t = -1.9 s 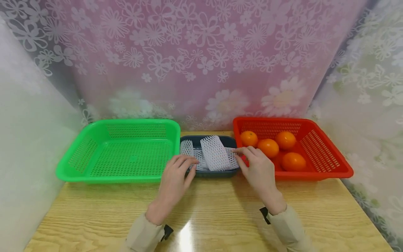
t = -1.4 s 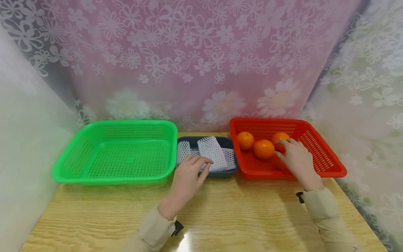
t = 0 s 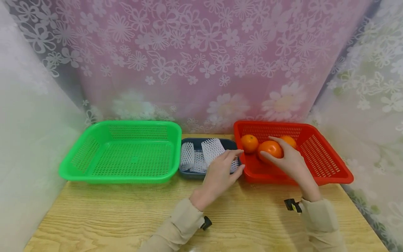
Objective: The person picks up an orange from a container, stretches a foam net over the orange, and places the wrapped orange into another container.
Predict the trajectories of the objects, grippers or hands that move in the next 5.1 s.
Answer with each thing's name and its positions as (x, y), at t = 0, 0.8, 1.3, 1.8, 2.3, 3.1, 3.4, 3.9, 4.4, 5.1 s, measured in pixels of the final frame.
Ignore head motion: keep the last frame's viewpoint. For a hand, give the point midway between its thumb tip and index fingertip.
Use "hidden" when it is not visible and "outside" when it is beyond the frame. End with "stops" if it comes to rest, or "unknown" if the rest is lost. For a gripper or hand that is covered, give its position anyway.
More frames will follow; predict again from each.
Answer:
orange: (271, 152) (242, 156) (238, 155) (230, 157) (217, 166) (210, 182) (210, 187) (209, 192) (209, 194) (209, 196)
left hand: (248, 158) (246, 155) (243, 155) (236, 157) (223, 165) (217, 183) (216, 189) (216, 193) stops
right hand: (269, 145) (242, 150) (239, 150) (233, 155) (223, 164) (216, 182) (216, 188) (215, 193) (216, 194) (221, 170)

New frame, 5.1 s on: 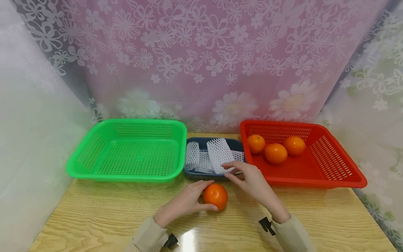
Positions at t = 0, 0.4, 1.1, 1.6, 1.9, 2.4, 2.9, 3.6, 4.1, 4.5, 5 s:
white foam net sleeve: (221, 155) (221, 155) (218, 155) (219, 146) (216, 144) (210, 148) (206, 153) (201, 174) (198, 187) (199, 183) (209, 183)
left hand: (220, 193) (220, 194) (221, 196) (221, 194) (219, 184) (209, 168) (200, 161) (202, 164) (210, 173) stops
right hand: (227, 171) (231, 154) (230, 155) (234, 145) (233, 145) (226, 152) (217, 163) (217, 166) (211, 178) (216, 175) (223, 173)

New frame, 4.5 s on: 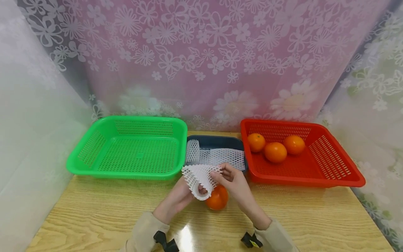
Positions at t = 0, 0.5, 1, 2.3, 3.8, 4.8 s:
white foam net sleeve: (201, 181) (211, 180) (212, 185) (214, 197) (212, 195) (216, 193)
left hand: (209, 172) (210, 170) (212, 174) (211, 180) (212, 180) (215, 176)
right hand: (217, 173) (223, 171) (226, 174) (231, 186) (224, 177) (224, 180)

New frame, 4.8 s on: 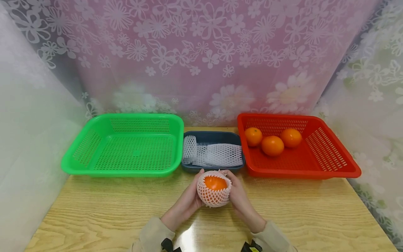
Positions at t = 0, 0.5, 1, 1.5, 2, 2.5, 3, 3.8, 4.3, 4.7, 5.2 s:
orange: (214, 189) (209, 180) (215, 177) (211, 176) (202, 169) (159, 135) (159, 146) (162, 150) (163, 152) stops
white foam net sleeve: (214, 189) (209, 181) (216, 179) (212, 179) (204, 170) (162, 135) (161, 146) (164, 150) (165, 152) stops
left hand: (213, 172) (206, 167) (209, 166) (217, 172) (209, 164) (166, 132) (164, 144) (167, 148) (167, 143) (166, 142) (162, 135)
right hand: (221, 176) (213, 172) (219, 170) (221, 166) (219, 166) (227, 164) (228, 166) (261, 140) (277, 136) (274, 143) (274, 145)

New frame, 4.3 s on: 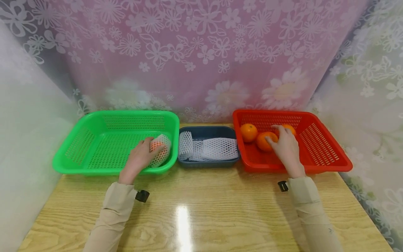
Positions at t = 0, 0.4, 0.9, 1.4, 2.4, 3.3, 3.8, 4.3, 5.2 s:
orange: (267, 141) (267, 142) (266, 145) (255, 141) (211, 167) (205, 186) stops
white foam net sleeve: (220, 148) (220, 148) (220, 148) (220, 148) (220, 148) (220, 148) (220, 148) (220, 148) (211, 139)
left hand: (163, 141) (161, 139) (157, 132) (186, 134) (214, 165) (212, 183) stops
right hand: (272, 132) (269, 139) (269, 141) (258, 138) (218, 164) (214, 182) (215, 174) (215, 153) (216, 137)

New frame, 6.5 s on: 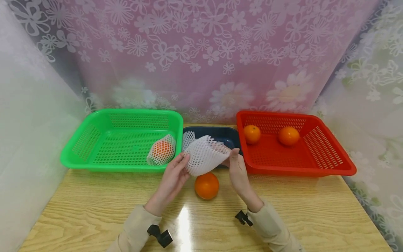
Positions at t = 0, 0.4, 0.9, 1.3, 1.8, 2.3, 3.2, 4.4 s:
white foam net sleeve: (207, 155) (214, 174) (208, 177) (204, 170) (207, 179) (207, 184) (203, 182) (209, 181)
left hand: (195, 155) (204, 163) (206, 165) (204, 163) (201, 168) (201, 172) (200, 166) (210, 165)
right hand: (225, 146) (207, 161) (211, 163) (218, 159) (224, 168) (223, 174) (212, 172) (223, 163)

